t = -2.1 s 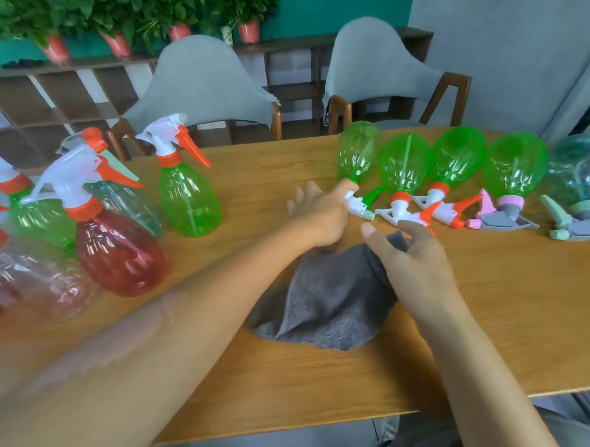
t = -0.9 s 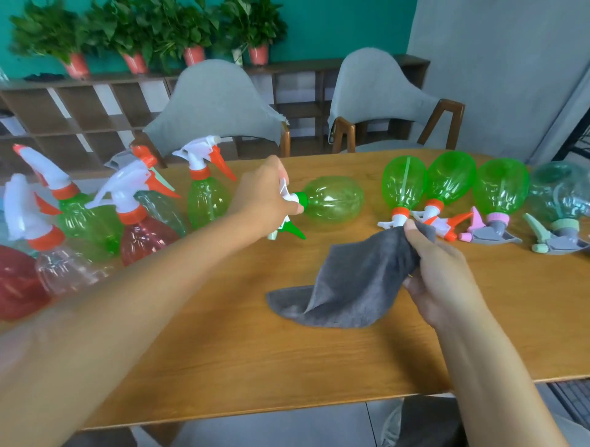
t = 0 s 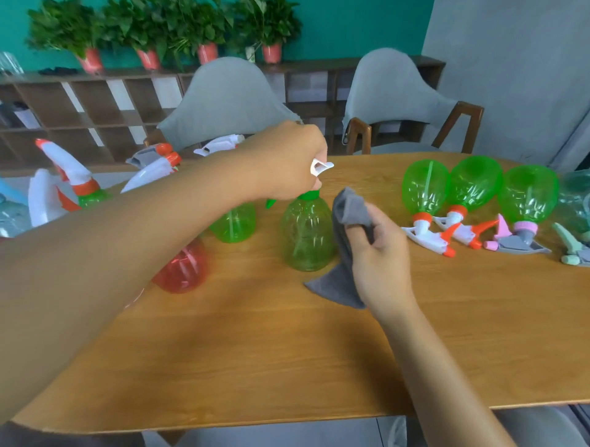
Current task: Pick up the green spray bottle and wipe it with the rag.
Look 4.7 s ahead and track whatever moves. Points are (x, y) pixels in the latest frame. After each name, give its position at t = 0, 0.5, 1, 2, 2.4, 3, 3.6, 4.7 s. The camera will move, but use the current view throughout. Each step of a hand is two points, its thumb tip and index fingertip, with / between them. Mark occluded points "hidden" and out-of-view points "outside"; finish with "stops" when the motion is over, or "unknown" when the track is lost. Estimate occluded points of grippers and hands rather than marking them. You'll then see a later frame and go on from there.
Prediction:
green spray bottle with green trigger: (308, 226) (301, 215) (298, 219) (310, 230) (306, 228) (305, 228) (314, 233) (305, 239)
gray rag: (346, 249) (308, 242) (303, 247) (330, 262) (318, 257) (314, 256) (329, 280) (326, 266)
left hand: (319, 180)/(318, 167) (317, 173)/(320, 162) (314, 170)/(321, 159) (343, 158)/(324, 180) (331, 163)/(324, 181) (330, 161)/(333, 171) (328, 157)/(342, 148) (319, 167)/(348, 150)
right hand: (350, 222)/(335, 213) (326, 230)/(314, 219) (321, 220)/(322, 213) (350, 236)/(363, 210) (333, 237)/(337, 217) (331, 230)/(333, 226) (342, 273)/(340, 260) (338, 229)/(340, 224)

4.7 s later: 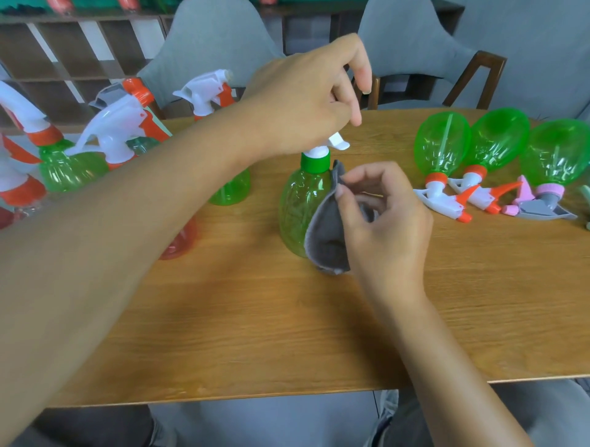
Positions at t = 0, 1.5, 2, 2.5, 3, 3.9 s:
gray rag: (330, 230) (339, 227) (331, 234) (338, 256) (339, 252) (325, 238)
left hand: (326, 110)/(363, 88) (311, 106)/(365, 96) (316, 110)/(364, 103) (321, 115)/(362, 105) (338, 116)/(342, 53) (347, 113)/(337, 102)
right hand: (345, 188)/(349, 181) (346, 181)/(361, 160) (341, 187)/(346, 176) (344, 232)/(350, 212) (348, 214)/(358, 196) (332, 189)/(339, 184)

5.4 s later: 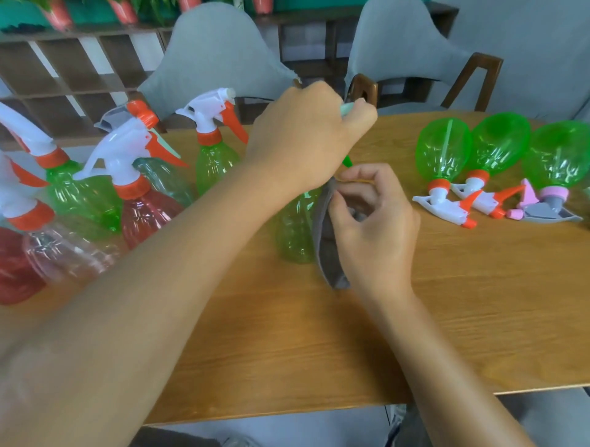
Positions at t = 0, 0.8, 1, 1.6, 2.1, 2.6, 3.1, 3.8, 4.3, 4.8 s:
green spray bottle with green trigger: (297, 219) (307, 212) (310, 214) (307, 211) (308, 210) (315, 206) (320, 207) (317, 206) (329, 207) (328, 202)
gray rag: (326, 240) (323, 266) (323, 268) (337, 242) (336, 245) (337, 261) (346, 257) (339, 244) (342, 260) (352, 258)
left hand: (359, 97)/(322, 137) (361, 102)/(325, 130) (367, 101)/(332, 132) (369, 110)/(348, 136) (394, 104)/(354, 130) (379, 124)/(362, 152) (367, 136)/(391, 146) (335, 153)/(384, 148) (346, 152)/(380, 145) (366, 224)/(297, 137)
right hand: (334, 193)/(345, 179) (332, 235)/(343, 209) (341, 256)/(339, 216) (341, 193)/(360, 172) (338, 198)/(365, 172) (339, 226)/(360, 195) (359, 215)/(370, 190) (347, 200)/(361, 177) (351, 229)/(368, 200) (374, 239)/(392, 219)

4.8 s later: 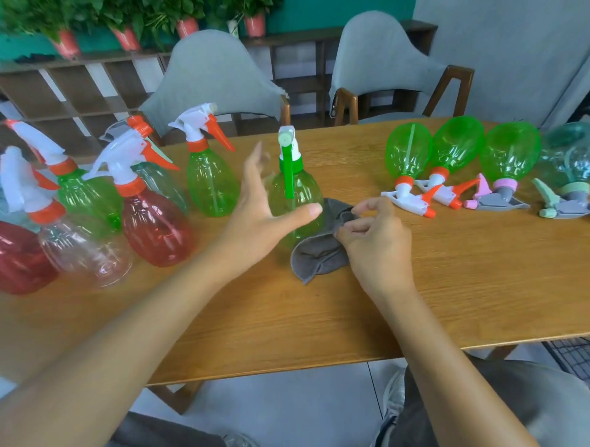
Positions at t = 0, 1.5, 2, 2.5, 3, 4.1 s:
green spray bottle with green trigger: (294, 194) (342, 174) (326, 170) (313, 166) (313, 175) (287, 167)
gray rag: (323, 245) (335, 270) (358, 228) (348, 247) (359, 253) (345, 256)
left hand: (324, 210)/(267, 141) (358, 204)/(335, 167) (364, 184)/(319, 180) (337, 140)/(314, 167) (316, 166)/(317, 163) (290, 162)/(288, 158)
right hand: (341, 227)/(356, 209) (412, 178)/(340, 185) (394, 187)/(348, 194) (386, 180)/(367, 181) (385, 174)/(374, 193) (353, 186)/(355, 211)

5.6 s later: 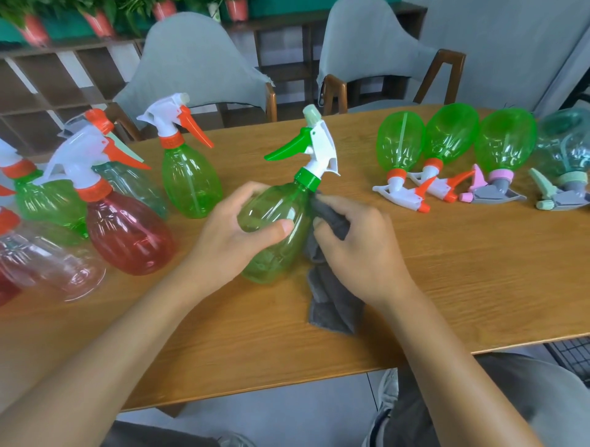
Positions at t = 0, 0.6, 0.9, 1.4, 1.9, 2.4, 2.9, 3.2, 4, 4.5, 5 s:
green spray bottle with green trigger: (282, 217) (278, 217) (280, 221) (283, 222) (287, 221) (287, 216) (293, 217) (293, 216) (294, 215) (278, 200) (296, 211)
gray rag: (330, 277) (324, 263) (332, 262) (336, 261) (339, 254) (337, 255) (342, 253) (341, 255) (335, 248) (333, 255) (339, 246)
left hand: (293, 225)/(286, 202) (290, 228)/(279, 199) (292, 233)/(284, 203) (296, 237)/(286, 202) (303, 242)/(286, 200) (299, 236)/(280, 192) (301, 242)/(282, 183) (307, 242)/(284, 188) (323, 251)/(279, 195) (302, 224)/(258, 173) (299, 217)/(285, 183)
right hand: (323, 223)/(309, 216) (322, 204)/(323, 193) (324, 202)/(328, 197) (333, 199)/(335, 193) (341, 194)/(343, 190) (330, 197)/(338, 193) (337, 192)/(353, 186) (332, 198)/(358, 188) (333, 200)/(368, 181) (332, 211)/(350, 193) (347, 189)/(352, 182)

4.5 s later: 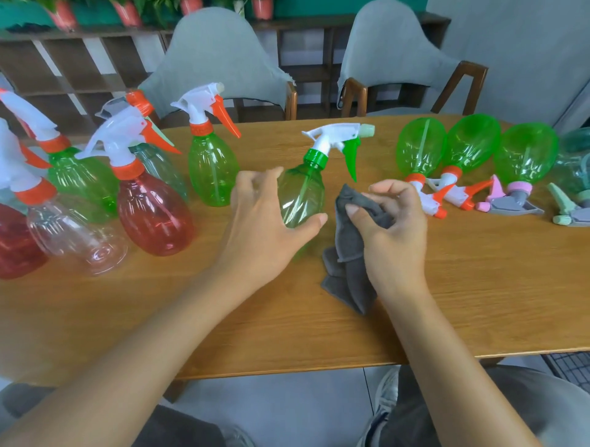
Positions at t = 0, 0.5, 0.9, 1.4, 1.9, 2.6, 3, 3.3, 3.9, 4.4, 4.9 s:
green spray bottle with green trigger: (301, 194) (320, 204) (314, 203) (307, 208) (304, 209) (301, 206) (301, 205) (301, 209) (293, 201) (287, 214) (298, 217)
gray rag: (351, 251) (359, 242) (352, 245) (350, 244) (354, 242) (341, 244) (347, 239) (345, 232) (351, 231) (362, 236) (344, 243)
left hand: (323, 218)/(284, 165) (324, 210)/(311, 177) (319, 211)/(298, 167) (327, 234)/(303, 180) (315, 212)/(299, 183) (323, 235)/(300, 181) (322, 245)/(297, 182) (323, 255)/(298, 185) (313, 227)/(290, 178) (299, 214)/(291, 190) (313, 215)/(303, 198)
right hand: (353, 208)/(373, 192) (371, 187)/(376, 180) (353, 201)/(352, 190) (353, 202)/(353, 191) (357, 203)/(356, 191) (342, 219)/(336, 204) (349, 207)/(350, 196) (357, 206)/(352, 194) (363, 188)/(372, 186) (384, 179)/(378, 193) (337, 201)/(355, 204)

